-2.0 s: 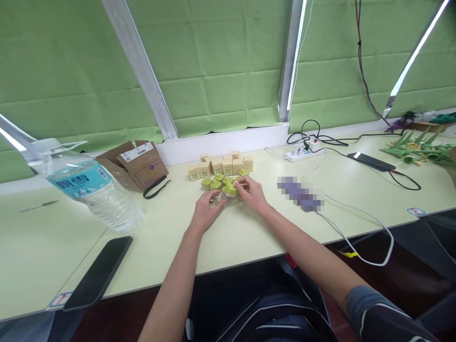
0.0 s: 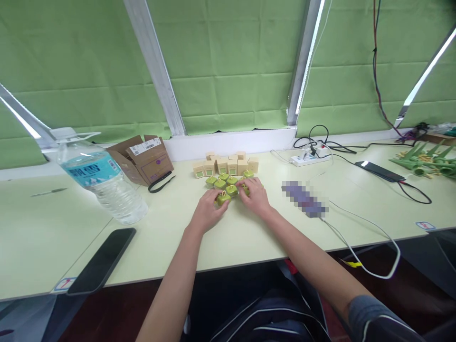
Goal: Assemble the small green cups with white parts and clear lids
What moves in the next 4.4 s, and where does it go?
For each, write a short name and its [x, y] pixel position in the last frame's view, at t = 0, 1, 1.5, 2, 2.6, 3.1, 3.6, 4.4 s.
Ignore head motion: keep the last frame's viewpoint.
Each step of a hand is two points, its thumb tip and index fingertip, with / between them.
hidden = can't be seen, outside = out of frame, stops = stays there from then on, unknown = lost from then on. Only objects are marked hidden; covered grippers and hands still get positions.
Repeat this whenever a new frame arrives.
small green cup: [224, 198] [216, 197] [213, 195] hidden hidden hidden hidden hidden
left hand: [227, 201]/[225, 194] [220, 200]/[218, 196] [218, 196]/[217, 190] [233, 202]/[231, 188] [233, 205]/[232, 188] [231, 205]/[229, 198] [231, 207]/[228, 207] [227, 205]/[226, 207]
right hand: [241, 189]/[236, 187] [232, 192]/[232, 191] [235, 188]/[235, 190] [234, 189]/[233, 191] [234, 189]/[233, 190] [238, 184]/[237, 186] [235, 184]/[234, 186] [231, 190]/[230, 191]

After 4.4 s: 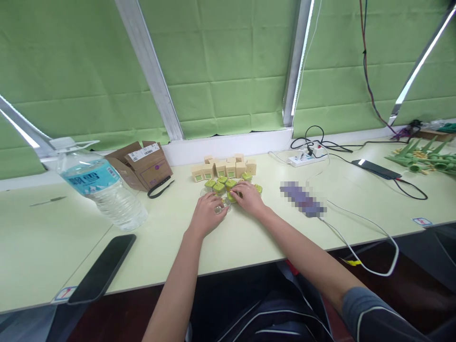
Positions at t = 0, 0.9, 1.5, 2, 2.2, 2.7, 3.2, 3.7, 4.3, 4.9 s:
small green cup: [232, 197] [233, 198] [233, 198] [233, 198] [232, 196] [230, 197] [226, 198] [222, 200] [228, 193] [225, 195]
left hand: [227, 208]/[226, 209] [240, 214]/[234, 224] [239, 213]/[233, 223] [228, 204]/[226, 212] [226, 201]/[227, 199] [234, 204]/[229, 188] [232, 203]/[228, 191] [229, 201]/[217, 188] [229, 201]/[224, 189] [231, 202]/[225, 187]
right hand: [231, 192]/[229, 194] [250, 185]/[244, 186] [240, 193]/[236, 190] [232, 198]/[232, 198] [234, 192]/[233, 192] [234, 191]/[232, 192] [233, 193]/[232, 188] [224, 212]/[223, 196] [228, 205]/[228, 189] [230, 198]/[227, 188]

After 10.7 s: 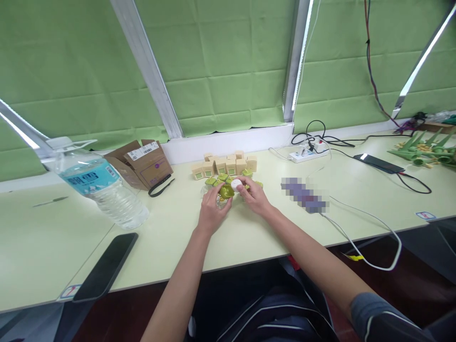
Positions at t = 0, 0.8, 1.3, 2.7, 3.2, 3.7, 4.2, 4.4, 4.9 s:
small white round part: [237, 184] [235, 196] hidden hidden [234, 202] stops
left hand: [231, 198]/[226, 184] [226, 195]/[220, 182] [229, 196]/[224, 183] [234, 200]/[229, 190] [226, 199]/[233, 188] [227, 196]/[228, 190] [228, 198]/[231, 193] stops
right hand: [237, 185]/[233, 181] [233, 202]/[232, 194] [233, 202]/[231, 200] [233, 194]/[233, 193] stops

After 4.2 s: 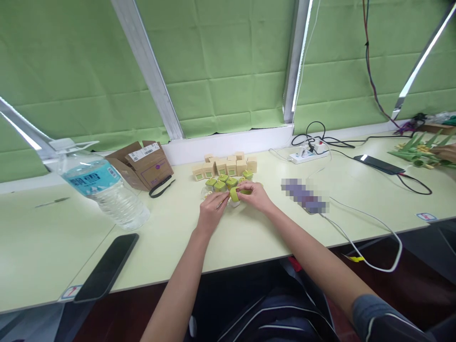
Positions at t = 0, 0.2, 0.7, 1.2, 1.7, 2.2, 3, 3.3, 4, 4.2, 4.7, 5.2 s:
small green cup: [234, 195] [233, 195] [234, 195] [232, 196] [231, 196] [230, 196] [222, 191] [222, 191] [230, 197] [232, 201] [240, 212] [241, 212]
left hand: [228, 199]/[231, 194] [228, 200]/[232, 196] [229, 199]/[232, 194] [232, 203]/[235, 187] [233, 202]/[234, 189] [233, 201]/[233, 189] [227, 197]/[222, 184] [227, 197]/[221, 184] [233, 203]/[231, 202] [235, 206]/[233, 206] [245, 217]/[238, 217] [246, 218]/[239, 220]

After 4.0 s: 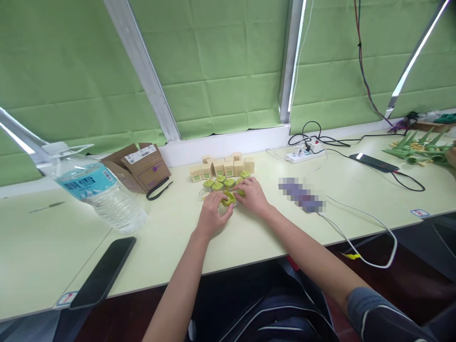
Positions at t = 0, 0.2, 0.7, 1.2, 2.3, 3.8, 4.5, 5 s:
small green cup: [228, 199] [230, 202] [238, 213] stops
small green cup: hidden hidden hidden hidden hidden [214, 199] [210, 195] [221, 191]
left hand: [231, 204]/[229, 203] [233, 207]/[231, 207] [243, 218]/[236, 218] [244, 218]/[237, 221] [230, 203]/[232, 203] [214, 200]/[217, 197] [212, 194]/[211, 190] [223, 197]/[216, 188]
right hand: [234, 194]/[231, 191] [237, 192]/[232, 190] [238, 191]/[233, 190] [238, 192]/[233, 192] [237, 192]/[232, 193] [237, 192]/[232, 193] [236, 193]/[232, 194] [226, 199]/[225, 188]

